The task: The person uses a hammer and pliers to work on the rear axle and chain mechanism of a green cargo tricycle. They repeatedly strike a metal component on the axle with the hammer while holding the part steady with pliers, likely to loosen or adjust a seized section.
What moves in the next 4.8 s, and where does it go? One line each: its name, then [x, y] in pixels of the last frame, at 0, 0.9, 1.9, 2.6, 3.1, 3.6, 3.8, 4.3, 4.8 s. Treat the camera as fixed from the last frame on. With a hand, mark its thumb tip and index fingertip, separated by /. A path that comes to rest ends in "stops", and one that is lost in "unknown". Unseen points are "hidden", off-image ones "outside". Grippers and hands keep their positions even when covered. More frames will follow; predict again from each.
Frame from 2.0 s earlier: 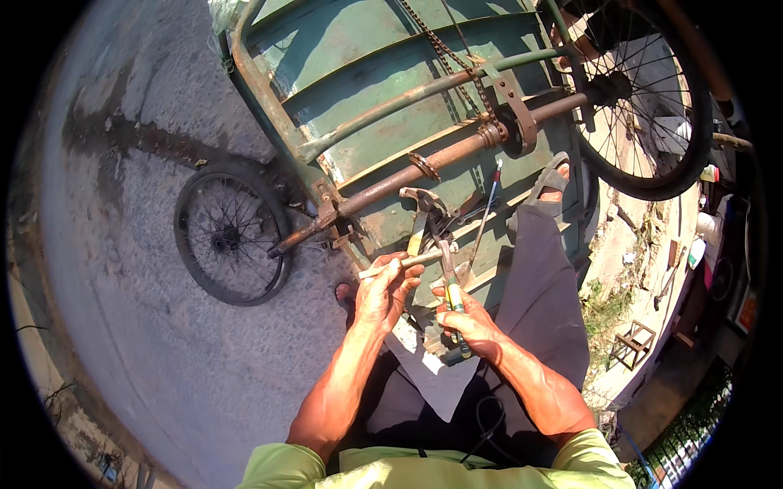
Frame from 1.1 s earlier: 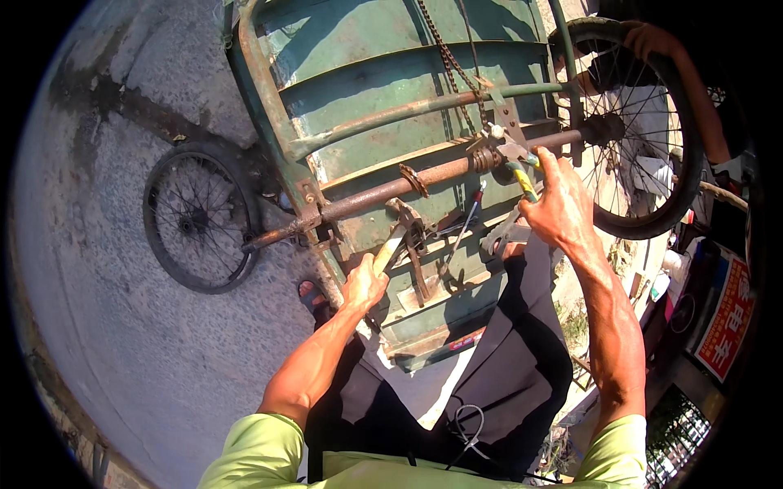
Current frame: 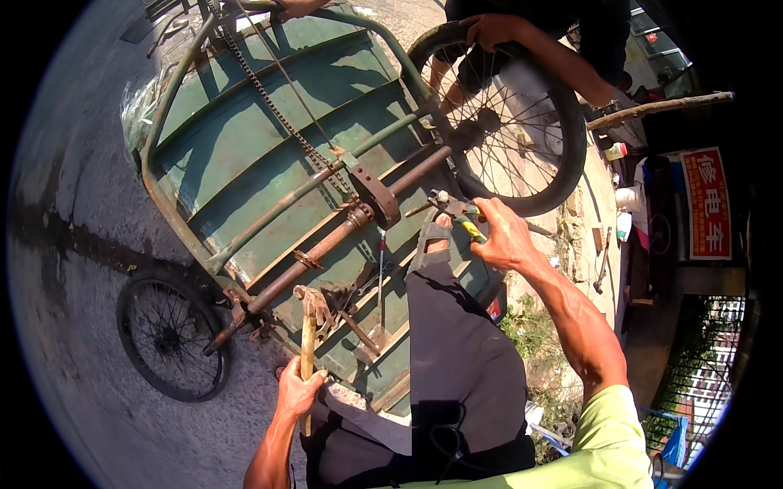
claw hammer with wooden handle: [308, 346] [304, 371] [315, 291] [307, 294] [292, 292] [316, 279] [329, 259] [321, 255] [323, 252]
pliers with yellow-green handles: [466, 220] [415, 237] [388, 233] [393, 240] [387, 241] [380, 233] [382, 231] [375, 227] [357, 220]
metal punch rod: [423, 207] [372, 217] [360, 210] [363, 217] [358, 216] [358, 211] [360, 205] [348, 199] [335, 193]
left hand: [325, 373]/[315, 366] [322, 390]/[311, 387] [310, 326]/[315, 317] [302, 325]/[307, 320] [287, 322]/[293, 316] [306, 320]/[308, 307] [318, 299]/[313, 287] [311, 283]/[304, 279] [297, 301]/[300, 289]
right hand: [477, 240]/[477, 200] [422, 259]/[421, 221] [396, 255]/[405, 217] [403, 260]/[410, 221] [397, 262]/[405, 222] [388, 255]/[400, 225] [393, 252]/[402, 226] [394, 250]/[398, 223] [383, 255]/[389, 226]

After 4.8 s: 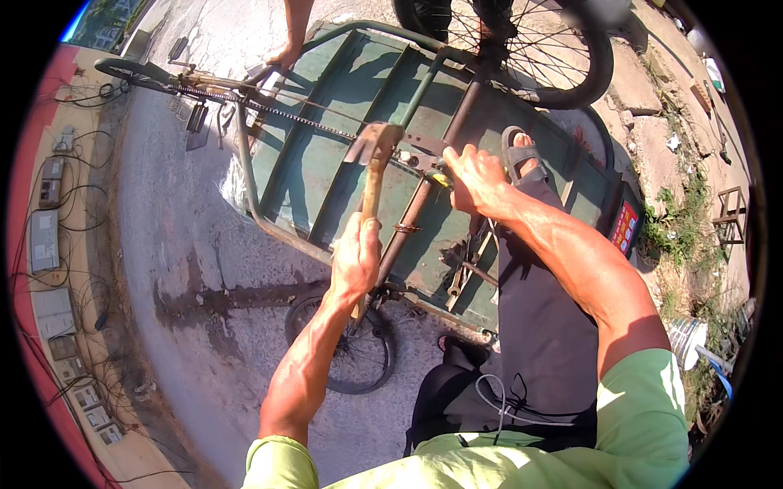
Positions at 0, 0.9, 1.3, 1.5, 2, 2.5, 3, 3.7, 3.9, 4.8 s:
claw hammer with wooden handle: [371, 199] [367, 296] [376, 279] [394, 256] [384, 204] [375, 221] [374, 311] [383, 258] [385, 231] [363, 279]
pliers with yellow-green handles: [436, 171] [461, 171] [478, 183] [470, 183] [457, 183] [457, 194] [456, 168] [436, 169] [430, 167] [438, 151]
metal punch rod: [406, 158] [428, 160] [446, 163] [443, 162] [431, 165] [438, 174] [424, 156] [408, 163] [403, 160] [406, 150]
left hand: [352, 236]/[373, 233] [363, 306]/[387, 313] [373, 295]/[394, 304] [389, 278]/[402, 290] [376, 225]/[387, 242] [369, 235]/[382, 256] [371, 318]/[393, 328] [380, 279]/[404, 288] [376, 240]/[396, 258] [360, 288]/[390, 298]
right hand: [472, 191]/[466, 164] [480, 189]/[474, 154] [489, 201]/[485, 163] [480, 202]/[482, 169] [475, 202]/[477, 172] [472, 212]/[472, 186] [475, 189]/[470, 153] [464, 181]/[453, 153] [456, 182]/[446, 153] [461, 163]/[452, 136]

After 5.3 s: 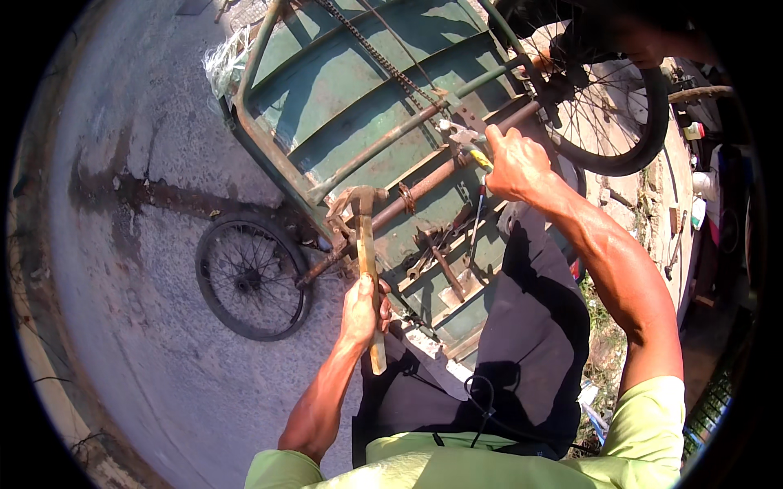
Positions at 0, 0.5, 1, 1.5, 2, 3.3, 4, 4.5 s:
claw hammer with wooden handle: [366, 260] [406, 198] [237, 140] [360, 262] [381, 286] [341, 12] [352, 259] [357, 288]
pliers with yellow-green handles: [476, 149] [474, 154] [468, 151] [501, 165] [504, 188] [482, 169] [488, 167] [498, 167]
metal punch rod: [445, 133] [445, 133] [441, 133] [468, 134] [475, 157] [463, 139] [450, 135] [454, 144]
left hand: [361, 271]/[385, 290] [401, 203]/[413, 233] [312, 182]/[380, 179] [362, 272]/[383, 292] [383, 298]/[398, 316] [337, 220]/[420, 189] [352, 279]/[373, 294] [356, 301]/[377, 315]
right hand: [495, 171]/[497, 139] [495, 175]/[496, 144] [492, 175]/[492, 146] [502, 188]/[515, 150] [502, 209]/[516, 171] [482, 191]/[495, 162] [497, 195]/[504, 151] [517, 192]/[511, 147]

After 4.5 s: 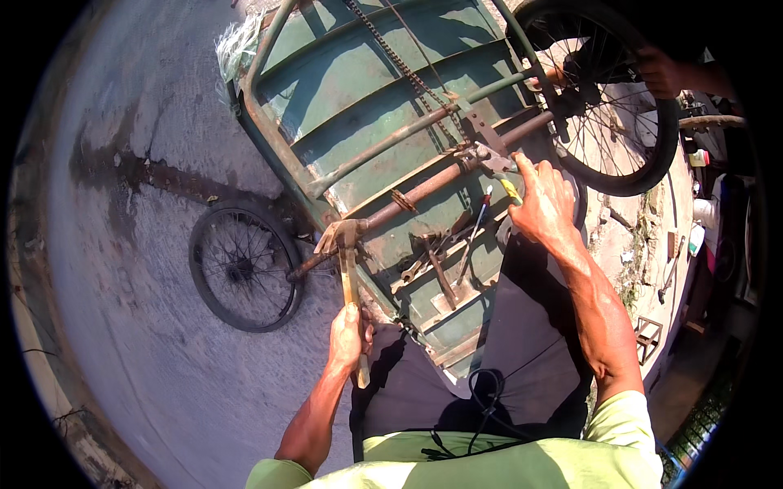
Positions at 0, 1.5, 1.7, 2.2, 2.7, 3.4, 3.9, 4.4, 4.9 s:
claw hammer with wooden handle: [350, 287] [400, 262] [391, 269] [393, 256] [433, 211] [437, 213] [413, 191] [378, 149] [388, 137]
pliers with yellow-green handles: [504, 176] [518, 170] [517, 170] [495, 160] [482, 161] stops
left hand: [348, 301]/[368, 316] [410, 273]/[406, 294] [402, 283]/[401, 302] [404, 271]/[403, 288] [448, 221]/[439, 241] [448, 226]/[439, 242] [416, 217]/[420, 236] [368, 194]/[401, 221] [378, 196]/[405, 217]
right hand: [520, 203]/[519, 157] [535, 195]/[525, 149] [538, 193]/[524, 148] [524, 179]/[502, 135] [505, 186]/[489, 134] [506, 193]/[497, 147] [505, 186]/[493, 146] stops

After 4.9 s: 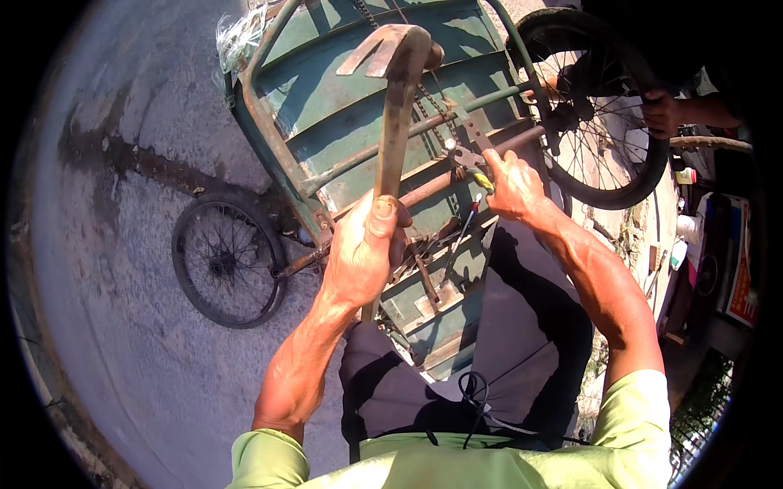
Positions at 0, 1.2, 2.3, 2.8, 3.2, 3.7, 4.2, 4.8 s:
claw hammer with wooden handle: [393, 141] [403, 182] [354, 187] [414, 200] [134, 179] [341, 205] [389, 207] [396, 198]
pliers with yellow-green handles: [477, 170] [481, 171] [475, 165] [466, 162] [465, 160] [467, 150] [462, 153] [469, 174]
metal punch rod: [451, 150] [455, 154] [451, 147] [446, 155] [441, 140] [442, 135] [441, 138] [449, 161]
left hand: [381, 199]/[402, 220] [396, 219]/[412, 248] [349, 208]/[380, 241] [406, 199]/[418, 233] [153, 183]/[336, 111] [337, 228]/[372, 251] [371, 206]/[402, 243] [385, 207]/[411, 242]
right hand: [495, 192]/[490, 158] [501, 193]/[495, 156] [496, 192]/[494, 160] [487, 192]/[487, 160] [487, 182]/[485, 154] [491, 172]/[487, 144] [486, 173]/[485, 148] [490, 188]/[490, 164]

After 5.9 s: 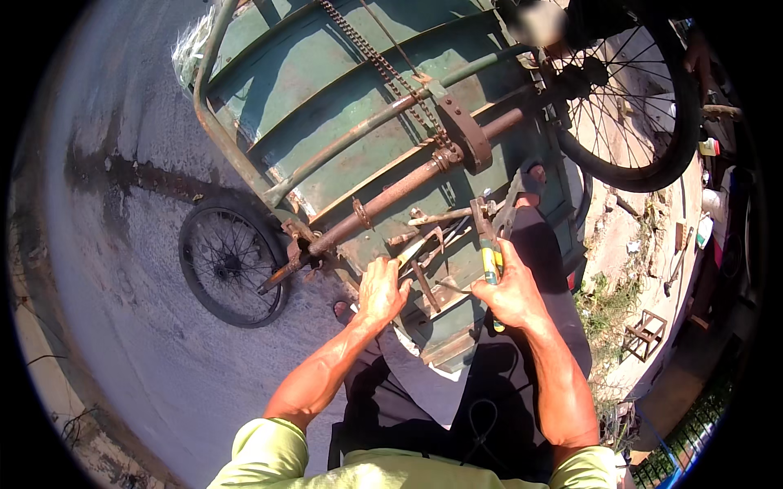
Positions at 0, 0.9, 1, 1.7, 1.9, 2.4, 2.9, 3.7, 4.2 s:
claw hammer with wooden handle: [406, 254] [397, 263] [397, 263] [411, 250] [414, 250] [387, 302] [379, 253] [383, 211] [285, 311]
pliers with yellow-green handles: [488, 251] [519, 217] [515, 209] [497, 204] [501, 208] [483, 209] [464, 179] [456, 177] [459, 164]
metal punch rod: [445, 216] [467, 171] [469, 168] [458, 154] [460, 161] [461, 159] [442, 143] [439, 134] [436, 128]
left hand: [408, 281]/[398, 263] [415, 194]/[406, 184] [418, 196]/[406, 182] [409, 265]/[397, 248] [412, 265]/[401, 251] [402, 309]/[394, 294] [364, 298]/[379, 295] [372, 225]/[375, 244] [280, 330]/[298, 336]
right hand: [477, 284]/[487, 247] [504, 254]/[512, 207] [503, 244]/[514, 196] [497, 230]/[516, 180] [493, 237]/[515, 189] [487, 238]/[504, 181] [481, 214]/[486, 161] [472, 217]/[479, 165] [475, 203]/[479, 148]

